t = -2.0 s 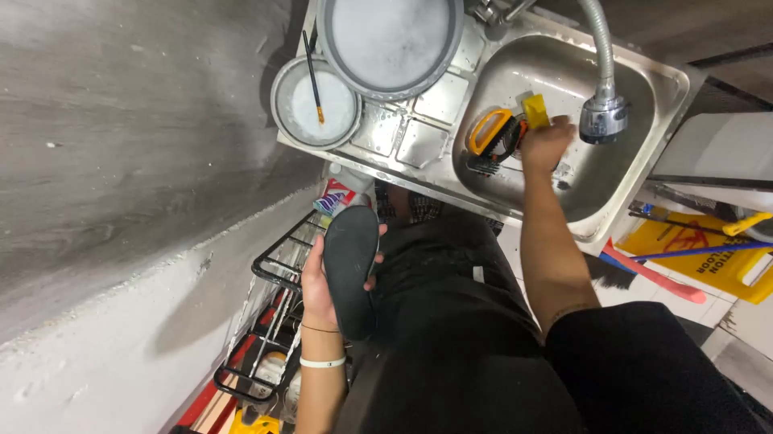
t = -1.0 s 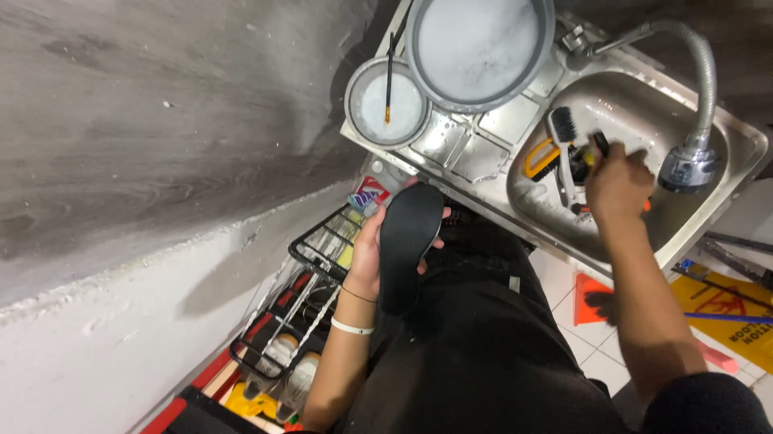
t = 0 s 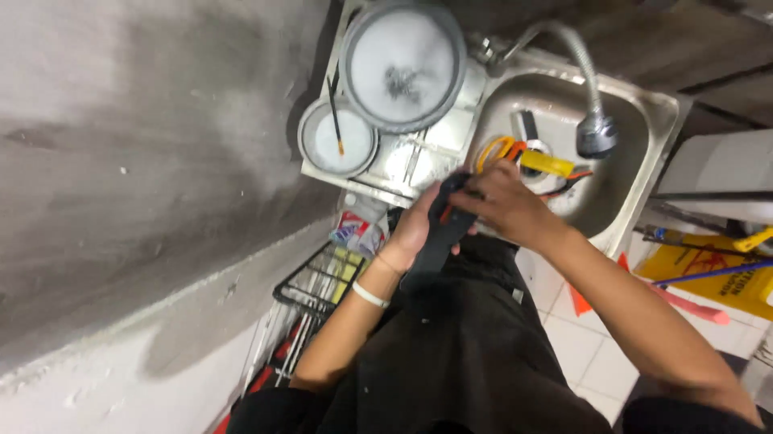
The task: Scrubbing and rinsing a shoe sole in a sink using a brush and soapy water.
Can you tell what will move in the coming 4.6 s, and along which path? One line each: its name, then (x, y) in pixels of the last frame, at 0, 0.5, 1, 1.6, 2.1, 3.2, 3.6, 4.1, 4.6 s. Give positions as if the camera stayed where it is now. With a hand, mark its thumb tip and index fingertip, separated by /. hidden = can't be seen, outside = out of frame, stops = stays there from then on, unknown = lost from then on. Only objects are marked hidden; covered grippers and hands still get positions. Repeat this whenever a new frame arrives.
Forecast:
black and gray soft shoe: (441, 229) (451, 231) (439, 241) (428, 218) (404, 208) (426, 189) (440, 190) (435, 198) (417, 212)
orange and black handled brush: (481, 181) (496, 159) (487, 161) (478, 154) (446, 154) (493, 124) (515, 126) (475, 165) (458, 134)
left hand: (443, 181)/(471, 193) (454, 176)/(482, 194) (440, 186)/(468, 203) (416, 190)/(442, 200) (386, 185)/(417, 183) (414, 153)/(438, 176) (434, 149)/(451, 175) (432, 155)/(440, 180) (396, 155)/(440, 182)
right hand: (467, 211)/(448, 197) (487, 188)/(467, 178) (478, 201)/(461, 193) (466, 183)/(463, 176) (428, 184)/(416, 173) (490, 148)/(465, 124) (491, 146)/(486, 126) (475, 186)/(445, 163) (448, 150)/(428, 143)

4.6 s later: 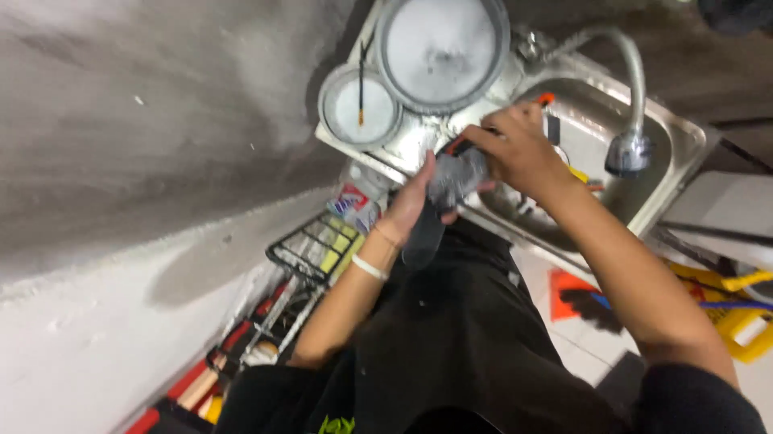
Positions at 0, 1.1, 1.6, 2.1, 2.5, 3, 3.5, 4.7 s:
black and gray soft shoe: (442, 199) (448, 162) (460, 163) (437, 165) (427, 174) (413, 189) (466, 152) (471, 147)
orange and black handled brush: (495, 125) (455, 164) (503, 141) (489, 127) (498, 111) (481, 54) (514, 133) (534, 140)
left hand: (433, 136)/(472, 173) (449, 119)/(468, 137) (463, 117)/(485, 141) (431, 113)/(453, 135) (419, 124)/(446, 135) (408, 163)/(435, 156) (470, 121)/(484, 134) (475, 113)/(491, 133)
right hand: (482, 140)/(464, 129) (478, 144)/(471, 130) (473, 165)/(462, 162) (462, 154)/(446, 131) (483, 140)/(467, 116) (460, 66)/(457, 62) (496, 153)/(477, 131) (516, 158)/(498, 137)

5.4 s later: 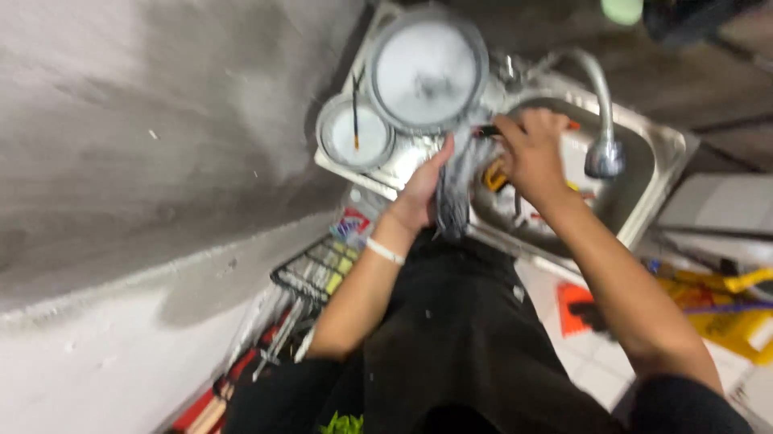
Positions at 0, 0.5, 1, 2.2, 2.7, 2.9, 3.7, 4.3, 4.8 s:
black and gray soft shoe: (459, 175) (447, 188) (449, 178) (451, 187) (457, 197) (447, 196) (458, 216) (578, 199) (572, 190)
orange and black handled brush: (522, 128) (493, 157) (460, 200) (510, 159) (545, 157) (542, 174) (563, 195) (580, 212) (580, 212)
left hand: (457, 139)/(484, 156) (442, 150)/(469, 166) (444, 143)/(464, 159) (441, 145)/(468, 158) (429, 165)/(448, 177) (437, 166)/(464, 186) (450, 190)/(471, 207) (595, 181)/(592, 189) (583, 174)/(581, 164)
right hand: (499, 142)/(493, 118) (484, 165)/(484, 161) (440, 223)/(434, 217) (488, 174)/(475, 156) (524, 156)/(526, 144) (526, 173)/(538, 164) (576, 147)/(561, 160) (603, 200)/(598, 195) (610, 205)/(601, 200)

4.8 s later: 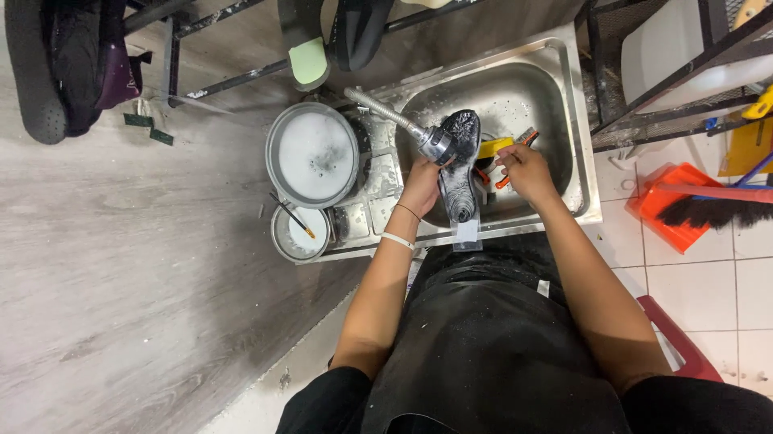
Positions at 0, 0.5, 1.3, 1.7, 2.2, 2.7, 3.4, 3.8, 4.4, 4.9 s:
black and gray soft shoe: (459, 169) (458, 126) (359, 191) (318, 227) (292, 238) (307, 221) (388, 173) (373, 182) (402, 238) (410, 236)
left hand: (453, 153)/(452, 143) (439, 131)/(439, 115) (345, 193)/(338, 184) (310, 233)/(299, 225) (287, 246)/(279, 234) (305, 218)/(290, 210) (395, 230)/(382, 221) (356, 229)/(353, 228) (367, 238)/(371, 229) (371, 241)/(370, 228)
right hand: (505, 155)/(499, 154) (511, 155)/(505, 155) (423, 143)/(429, 152) (357, 165)/(351, 154) (328, 130)/(344, 109) (340, 201)/(333, 184) (423, 180)/(424, 165) (388, 212)/(393, 183) (402, 200)/(396, 205) (394, 226)/(391, 220)

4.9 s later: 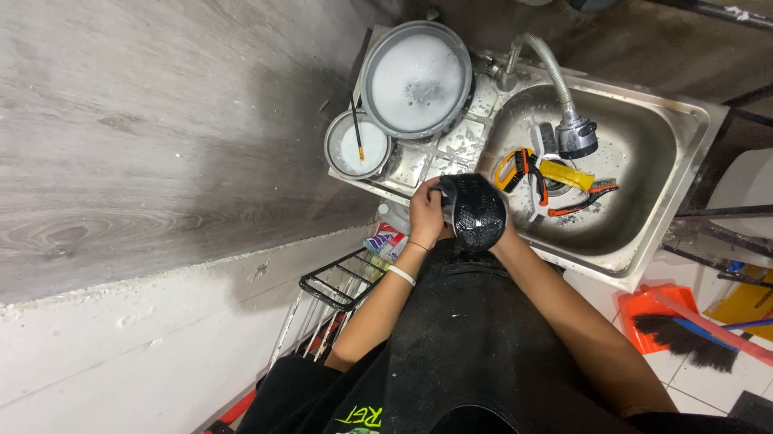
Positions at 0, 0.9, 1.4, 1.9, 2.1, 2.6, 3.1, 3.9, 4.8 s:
black and gray soft shoe: (472, 210) (467, 185) (464, 173) (471, 193) (479, 187) (482, 203) (478, 200) (479, 223) (484, 211)
left hand: (434, 193)/(440, 181) (426, 201)/(436, 191) (442, 186)/(438, 172) (455, 175)/(462, 177) (485, 200)/(470, 202) (474, 189)/(459, 197) (467, 195)/(470, 184) (474, 213)/(462, 180) (479, 211)/(481, 203)
right hand: (463, 192)/(462, 185) (467, 201)/(471, 191) (472, 188)/(460, 185) (487, 190)/(488, 172) (485, 211)/(495, 178) (493, 195)/(502, 168) (500, 196)/(509, 163) (504, 211)/(492, 223) (514, 214)/(511, 208)

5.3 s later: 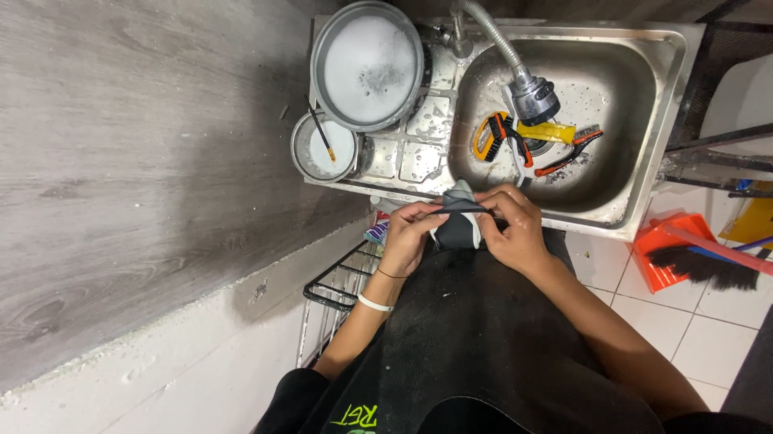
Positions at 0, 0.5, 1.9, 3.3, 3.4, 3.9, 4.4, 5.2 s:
black and gray soft shoe: (459, 217) (457, 228) (456, 234) (457, 220) (457, 221) (458, 207) (462, 219) (468, 223)
left hand: (448, 220)/(443, 208) (446, 225)/(443, 226) (445, 215)/(432, 232) (418, 200)/(440, 215) (421, 198)/(441, 213) (424, 200)/(429, 204) (455, 196)/(456, 208) (437, 196)/(463, 198)
right hand: (478, 207)/(480, 209) (475, 213)/(486, 225) (485, 215)/(482, 215) (489, 192)/(480, 191) (484, 195)/(475, 195) (486, 199)/(470, 187) (470, 231)/(469, 217) (481, 217)/(475, 208)

